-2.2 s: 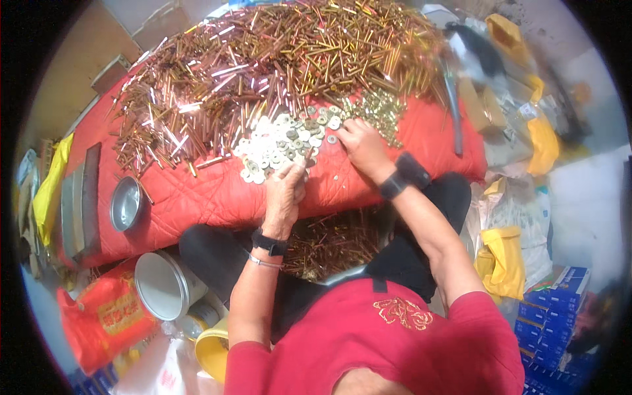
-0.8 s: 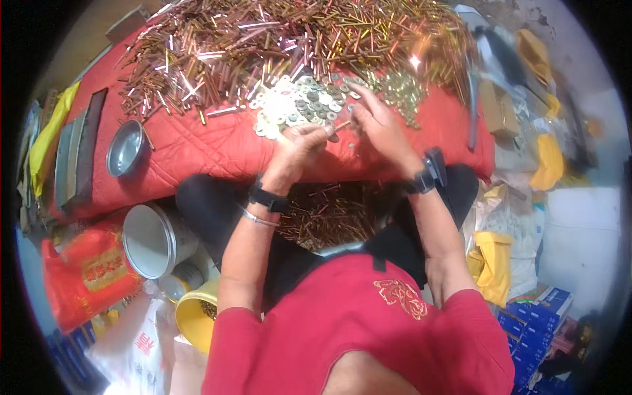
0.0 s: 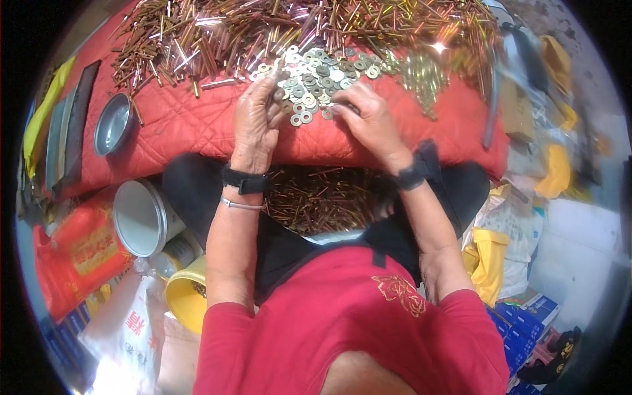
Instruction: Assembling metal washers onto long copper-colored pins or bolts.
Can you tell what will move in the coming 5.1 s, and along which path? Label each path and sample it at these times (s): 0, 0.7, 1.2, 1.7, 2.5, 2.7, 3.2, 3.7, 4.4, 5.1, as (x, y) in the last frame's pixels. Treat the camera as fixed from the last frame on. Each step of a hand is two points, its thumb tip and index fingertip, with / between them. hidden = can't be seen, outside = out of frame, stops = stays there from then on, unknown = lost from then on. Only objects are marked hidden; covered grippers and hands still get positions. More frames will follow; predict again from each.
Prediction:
copper-colored bolt with sleeve and washer: (347, 101) (347, 102) (350, 110) (351, 108) (349, 109) (349, 113) (345, 112) (333, 165) hidden hidden
left hand: (271, 74)/(283, 75) (334, 105)/(338, 114) (340, 109)/(341, 117) (339, 113)/(340, 120) (337, 107)/(340, 118) (337, 110)/(339, 121) (334, 112)/(338, 121) (330, 89)/(328, 95) (285, 45)/(285, 40) (279, 61)/(301, 69)
right hand: (337, 109)/(339, 102) (360, 101)/(361, 94) (361, 102)/(362, 106) (363, 91)/(360, 66) (357, 95)/(355, 73) (356, 97)/(356, 74) (351, 98)/(347, 78) (381, 68)/(383, 56) (395, 71)/(402, 66) (398, 96)/(399, 94)

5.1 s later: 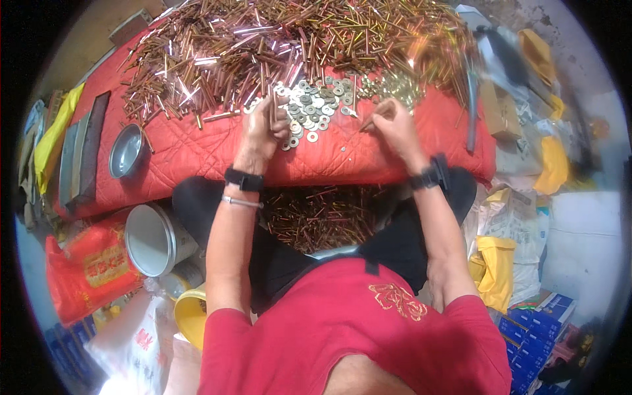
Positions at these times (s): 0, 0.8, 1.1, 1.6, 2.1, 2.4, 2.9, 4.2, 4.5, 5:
brass-colored bolt: (367, 124) hidden hidden (331, 128) (312, 128) (303, 137) (310, 122) (334, 133) (341, 137) (335, 135)
copper-colored sleeve tube: (274, 107) (299, 122) (302, 121) (320, 132) (303, 124) (301, 134) (308, 127) (329, 136) (336, 140) (331, 137)
copper-colored sleeve tube: hidden (280, 115) (283, 117) (301, 123) (288, 121) (281, 120) (290, 121) (307, 126) (313, 129) (309, 125)
left hand: (267, 95)/(287, 100) (291, 118)/(296, 109) (295, 119)/(300, 110) (313, 134)/(318, 137) (298, 121)/(304, 117) (294, 118)/(305, 120) (301, 124)/(311, 129) (322, 136)/(324, 142) stops
right hand: (375, 114)/(376, 112) (355, 108)/(357, 108) (358, 109)/(348, 109) (346, 130)/(338, 125) (324, 122)/(320, 118) (376, 100)/(375, 96) (383, 106)/(381, 102) (341, 125)/(345, 126) stops

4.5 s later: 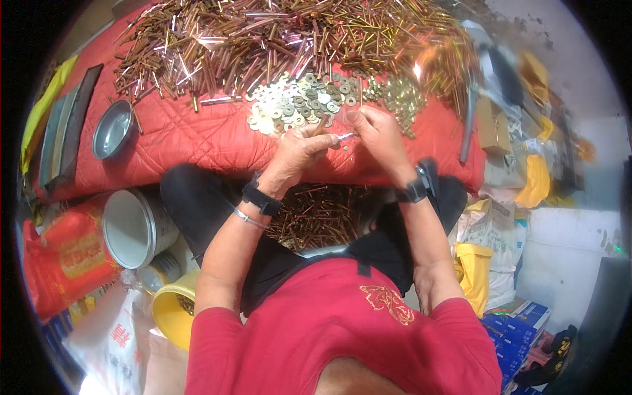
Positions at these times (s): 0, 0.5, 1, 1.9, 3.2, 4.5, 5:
brass-colored bolt: (360, 93) (360, 93) (360, 93) (360, 93) (342, 120) hidden (333, 122)
copper-colored sleeve tube: (320, 124) (316, 120) (316, 121) (312, 121) (269, 107) (306, 110) (309, 111)
left hand: (333, 135)/(333, 142) (331, 133)/(332, 141) (328, 132)/(329, 143) (323, 137)/(325, 144) (273, 88)/(283, 89) (300, 103)/(306, 99) (300, 105)/(297, 109)
right hand: (348, 121)/(355, 123) (347, 120)/(354, 127) (346, 123)/(347, 107) (342, 122)/(337, 106) (350, 122)/(349, 120) (348, 118)/(345, 119) (340, 128)/(335, 117)

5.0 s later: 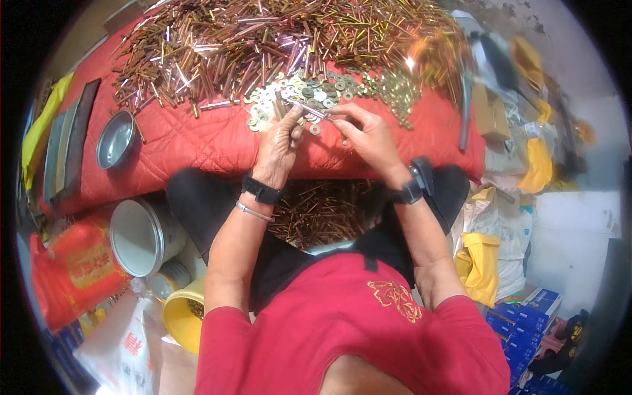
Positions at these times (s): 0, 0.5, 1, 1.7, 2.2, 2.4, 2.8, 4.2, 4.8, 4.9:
brass-colored bolt: (331, 118) (329, 127) (314, 113) (342, 124) (343, 127) (342, 126) (342, 125) hidden hidden hidden
brass-colored bolt: hidden hidden hidden hidden hidden hidden hidden hidden (368, 90) (356, 108)
copper-colored sleeve tube: (307, 109) (323, 124) (310, 118) (338, 126) (339, 130) (338, 128) (338, 128) hidden hidden hidden
copper-colored sleeve tube: (280, 104) (294, 112) (292, 107) (320, 118) (320, 118) (319, 116) (320, 116) (292, 104) (286, 101) (284, 100)
copper-colored sleeve tube: (275, 110) (288, 116) (287, 113) (310, 121) (311, 121) (311, 119) (311, 118) hidden hidden hidden
left hand: (297, 103)/(295, 107) (312, 118)/(311, 117) (305, 111)/(312, 120) (332, 128)/(331, 130) (335, 125)/(335, 130) (332, 119)/(331, 129) (334, 121)/(333, 130) (300, 105)/(310, 112) (327, 114)/(331, 112) (299, 96)/(308, 97)
right hand: (338, 123)/(332, 113) (329, 99)/(328, 87) (375, 95)/(378, 93) (350, 117)/(352, 124) (349, 109)/(346, 91) (352, 108)/(350, 87) (348, 112)/(348, 87) (325, 74)/(327, 62) (371, 105)/(364, 95) (362, 114)/(355, 106)

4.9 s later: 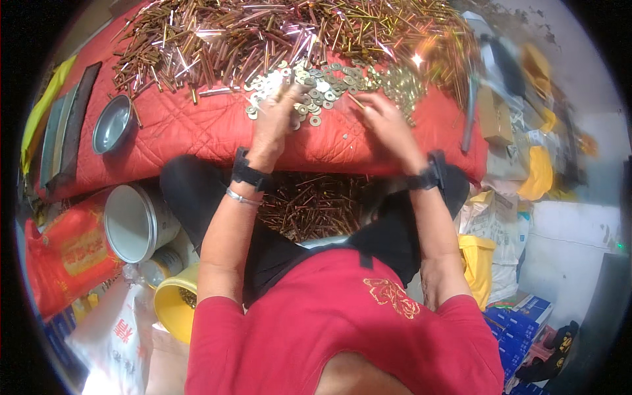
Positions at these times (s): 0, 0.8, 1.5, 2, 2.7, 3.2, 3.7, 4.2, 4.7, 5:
brass-colored bolt: (357, 103) (328, 110) (330, 110) (325, 120) (332, 109) (337, 116) (337, 120) (337, 121) stops
copper-colored sleeve tube: (283, 91) (300, 100) (309, 102) (317, 115) (330, 112) (333, 118) (334, 123) (334, 123) stops
copper-colored sleeve tube: hidden (274, 97) (274, 101) (293, 111) hidden hidden hidden hidden hidden hidden
left hand: (299, 88)/(308, 90) (293, 93)/(298, 87) (294, 98)/(299, 91) (310, 108)/(313, 105) (323, 114)/(330, 120) (328, 120)/(332, 130) stops
right hand: (363, 109)/(356, 100) (344, 115)/(336, 112) (338, 116)/(333, 106) (343, 80)/(340, 73) (352, 99)/(342, 92) (348, 109)/(345, 111) (345, 104)/(341, 83) (347, 106)/(344, 81) (345, 109)/(343, 88) (344, 113)/(341, 90)

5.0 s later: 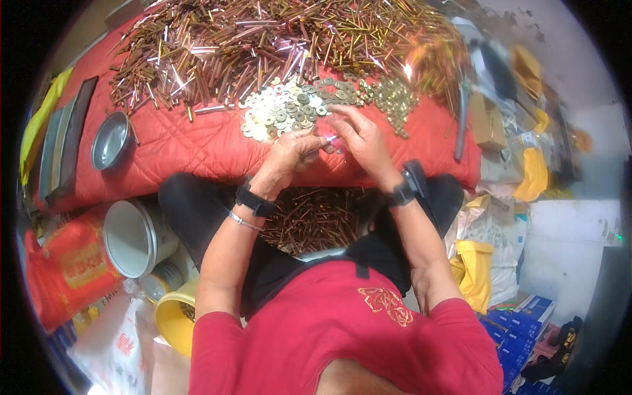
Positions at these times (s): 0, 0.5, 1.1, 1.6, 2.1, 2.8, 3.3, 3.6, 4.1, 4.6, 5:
brass-colored bolt: hidden hidden hidden (361, 123) (340, 126) (335, 121) (342, 154) (323, 135) (291, 128) (329, 125) (337, 127)
copper-colored sleeve tube: hidden hidden hidden hidden (285, 123) (300, 123) (329, 155) (316, 132) (290, 130) (324, 130) (332, 131)
left hand: (323, 140)/(327, 148) (324, 144)/(327, 154) (322, 133)/(324, 127) (284, 109)/(296, 114) (286, 110)/(296, 108) (295, 115)/(302, 108) (321, 151)/(326, 150) (308, 123)/(311, 121) (289, 113)/(302, 116) (320, 129)/(324, 136) (326, 134)/(327, 141)
right hand: (338, 127)/(334, 105) (335, 124)/(329, 113) (369, 68)/(370, 60) (371, 129)/(372, 127) (351, 130)/(344, 126) (347, 125)/(340, 114) (349, 152)/(339, 150) (334, 129)/(328, 125) (362, 105)/(366, 100) (350, 123)/(342, 114) (344, 127)/(343, 100)

